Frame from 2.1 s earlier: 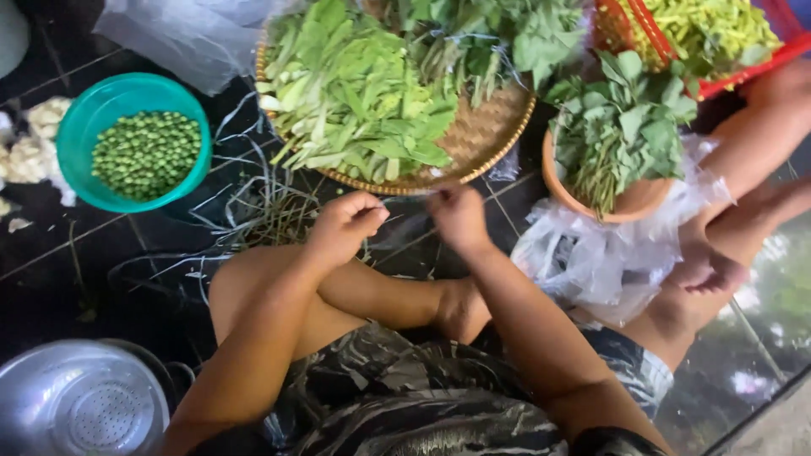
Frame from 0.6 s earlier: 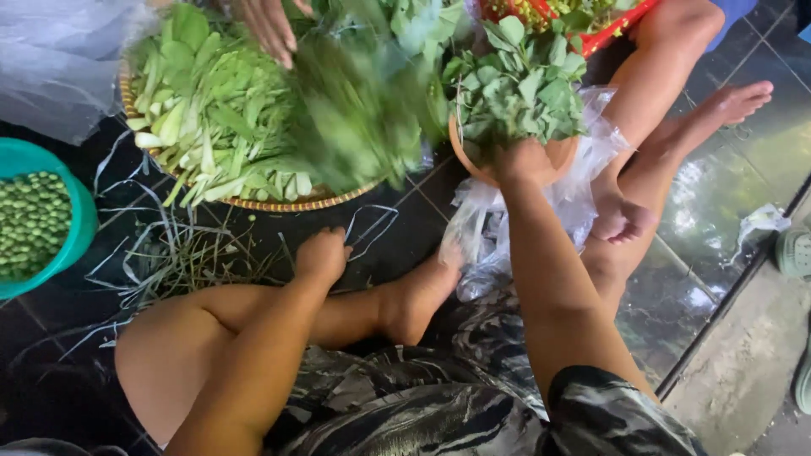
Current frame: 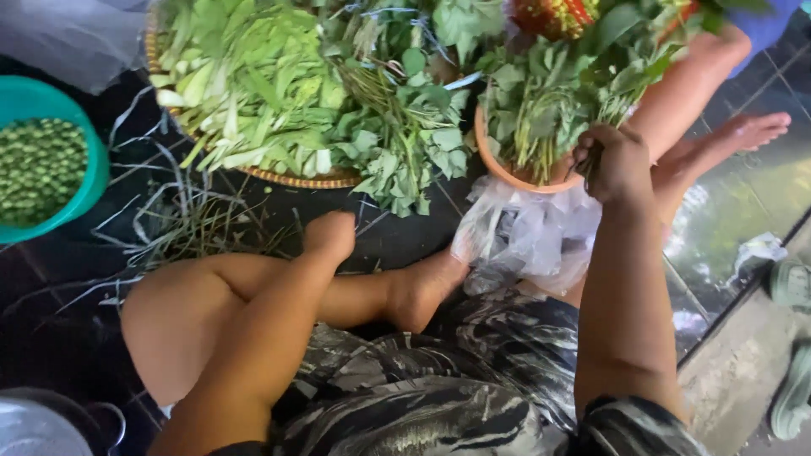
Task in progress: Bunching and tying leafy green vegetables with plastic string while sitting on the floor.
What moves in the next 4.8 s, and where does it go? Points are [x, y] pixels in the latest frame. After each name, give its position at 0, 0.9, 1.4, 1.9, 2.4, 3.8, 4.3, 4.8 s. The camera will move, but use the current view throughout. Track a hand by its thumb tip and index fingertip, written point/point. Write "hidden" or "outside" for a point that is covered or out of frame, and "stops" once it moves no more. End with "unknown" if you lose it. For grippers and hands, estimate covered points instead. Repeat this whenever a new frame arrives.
small bunch of leafy greens: [627, 73] [146, 159] [142, 147] [170, 144] [298, 180] [461, 125] [377, 167] [396, 153]
large bunch of dark leafy greens: [399, 137] [354, 134] [388, 141] [534, 63] [554, 103] stops
pale blue plastic string: [367, 222] [367, 222] [367, 222] [367, 222] hidden [374, 211] [359, 200] [362, 202]
left hand: [347, 231]/[344, 231] [224, 154]/[244, 165] [229, 146]/[246, 155] [255, 156]/[267, 153] [359, 188]/[362, 191] [371, 203]/[373, 202] [352, 192]/[351, 193] [362, 206]/[365, 206]
right hand: [596, 124]/[594, 128] [318, 125]/[322, 85] [361, 103]/[379, 74] [612, 24]/outside [409, 227]/[414, 198] [452, 174]/[452, 191] [390, 205]/[387, 208] [392, 209]/[414, 199]

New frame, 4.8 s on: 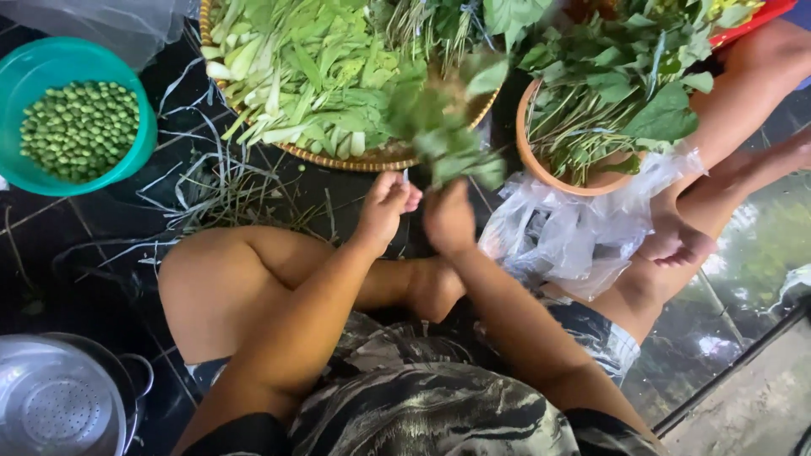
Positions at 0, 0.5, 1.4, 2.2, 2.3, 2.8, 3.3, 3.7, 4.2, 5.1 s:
small bunch of leafy greens: [444, 137] [424, 153] [421, 147] [423, 156] [422, 156] [422, 154] [420, 151] [417, 152] [430, 152] [418, 152]
pale blue plastic string: [405, 181] [415, 197] [420, 197] [428, 203] [428, 204] [417, 202] [427, 207] [425, 203] [434, 201] [422, 202]
left hand: [406, 184]/[409, 185] [421, 197]/[419, 195] [430, 205]/[429, 209] [423, 203]/[426, 209] [423, 205]/[427, 210] [418, 198]/[423, 197] [422, 205]/[424, 202] [418, 203]/[421, 200] [411, 189]/[415, 190] [425, 214]/[421, 210]
right hand: [433, 193]/[456, 185] [415, 223]/[423, 211] [420, 191]/[411, 181] [432, 202]/[432, 191] [424, 205]/[425, 193] [424, 211]/[423, 210] [425, 208]/[430, 199] [423, 206]/[425, 199] [459, 208]/[456, 206] [432, 196]/[429, 190]

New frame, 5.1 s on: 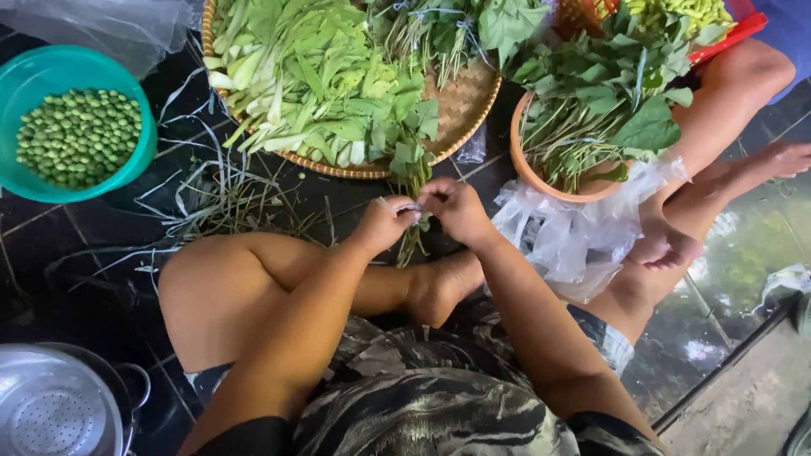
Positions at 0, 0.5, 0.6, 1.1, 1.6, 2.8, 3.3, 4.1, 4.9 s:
small bunch of leafy greens: [412, 158] [410, 162] [411, 161] [413, 159] [412, 157] [413, 159] [412, 159] [421, 167] [438, 3]
pale blue plastic string: [416, 208] [415, 212] [416, 213] [414, 213] [409, 209] [414, 212] [410, 214] [423, 222] [461, 41]
left hand: [418, 220]/[414, 215] [412, 214]/[414, 210] [410, 214]/[414, 210] [405, 209]/[411, 205] [407, 211]/[410, 204] [407, 214]/[410, 207] [408, 217]/[406, 212] [413, 211]/[413, 208] [262, 163]/[254, 155]
right hand: [425, 201]/[423, 196] [429, 205]/[427, 203] [427, 214]/[427, 210] [422, 216]/[420, 211] [411, 227]/[413, 213] [413, 213]/[419, 213] [411, 216]/[409, 216] [419, 224]/[434, 212] [461, 80]/[464, 60]

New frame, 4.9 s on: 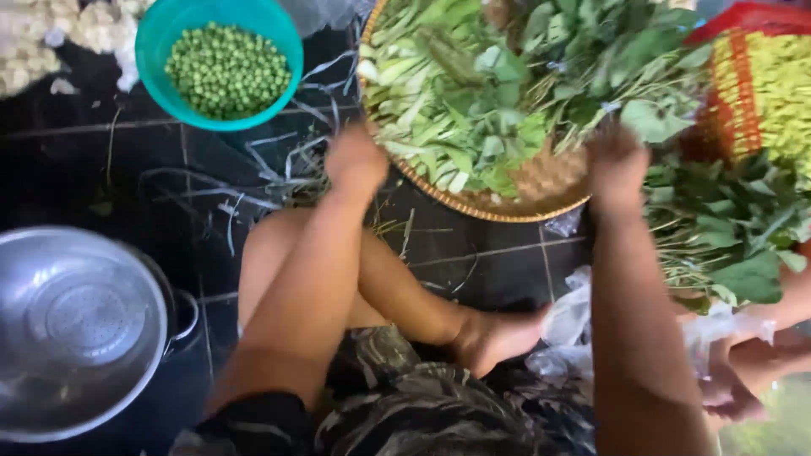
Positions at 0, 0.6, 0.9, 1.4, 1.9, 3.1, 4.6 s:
small bunch of leafy greens: [615, 70] [600, 79] stops
pale blue plastic string: hidden hidden [358, 126] [474, 216] [512, 229] [551, 248] [706, 271]
left hand: [378, 149]/[373, 139] [307, 127]/[299, 131] [285, 74]/[286, 72] [418, 106]/[421, 100] [456, 123]/[460, 130] [454, 235]/[449, 232] [439, 250]/[440, 223]
right hand: [594, 143]/[604, 125] [542, 254]/[542, 245] [580, 253]/[585, 242] [690, 258]/[690, 263] [678, 257]/[680, 254] [492, 240]/[490, 236] [652, 266]/[667, 241]

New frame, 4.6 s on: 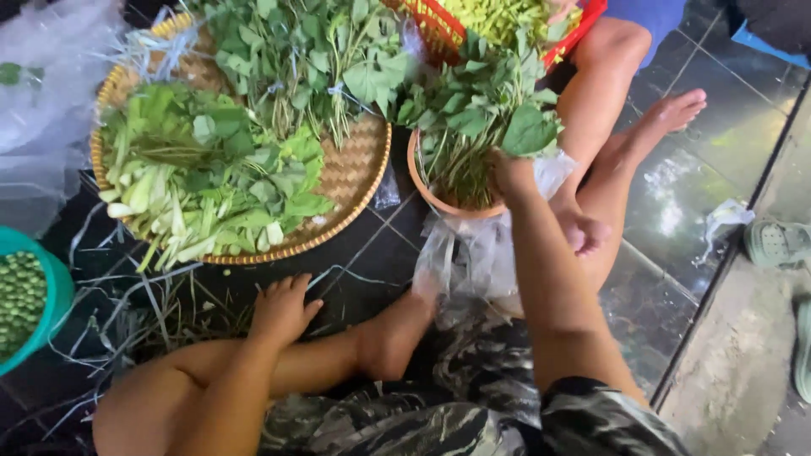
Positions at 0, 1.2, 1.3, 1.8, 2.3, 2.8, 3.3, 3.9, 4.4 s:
bunch of long-stemmed leafy greens: [513, 108] [518, 104] [519, 99] [511, 100] [521, 94] [436, 108] [274, 222] [290, 227] [288, 221]
left hand: [317, 301]/[305, 276] [321, 301]/[310, 279] [321, 302]/[310, 280] [321, 303]/[311, 282] [326, 300]/[314, 280] [371, 277]/[360, 245] [306, 249]/[313, 249] [322, 255]/[326, 255] [320, 249]/[326, 240]
right hand: [495, 170]/[490, 143] [490, 153]/[527, 153] [490, 153]/[521, 155] [483, 149]/[504, 150] [532, 109]/[530, 112] [418, 187]/[420, 193] [373, 258]/[363, 237] [362, 227]/[362, 225] [341, 263]/[344, 249]

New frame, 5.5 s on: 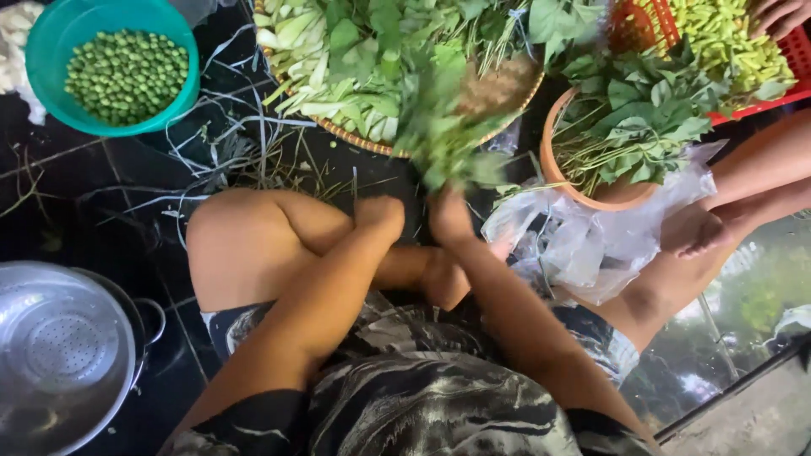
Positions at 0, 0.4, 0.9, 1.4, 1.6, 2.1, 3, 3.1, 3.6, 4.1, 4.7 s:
bunch of long-stemmed leafy greens: [444, 139] [436, 146] [441, 146] [461, 118] [482, 105] [429, 147] [436, 149] [435, 148] [431, 147] [432, 144] [428, 150]
pale blue plastic string: hidden hidden hidden [431, 182] [430, 187] [435, 185] [444, 183] [442, 183] [446, 187] stops
left hand: [397, 216]/[387, 221] [405, 210]/[395, 210] [403, 196]/[390, 210] [407, 214]/[401, 215] [407, 205]/[395, 183] [412, 205]/[406, 211] [424, 193]/[431, 182] [425, 196]/[430, 180] [435, 200]/[428, 196] [451, 196]/[432, 197] [437, 197]/[439, 199]
right hand: [435, 194]/[448, 186] [433, 201]/[447, 181] [436, 205]/[443, 190] [464, 170]/[459, 163] [453, 166]/[459, 156] [436, 215]/[444, 185] [469, 200]/[467, 200] [468, 199]/[469, 200] [448, 197]/[440, 192] [454, 194]/[444, 190] [449, 197]/[450, 190]

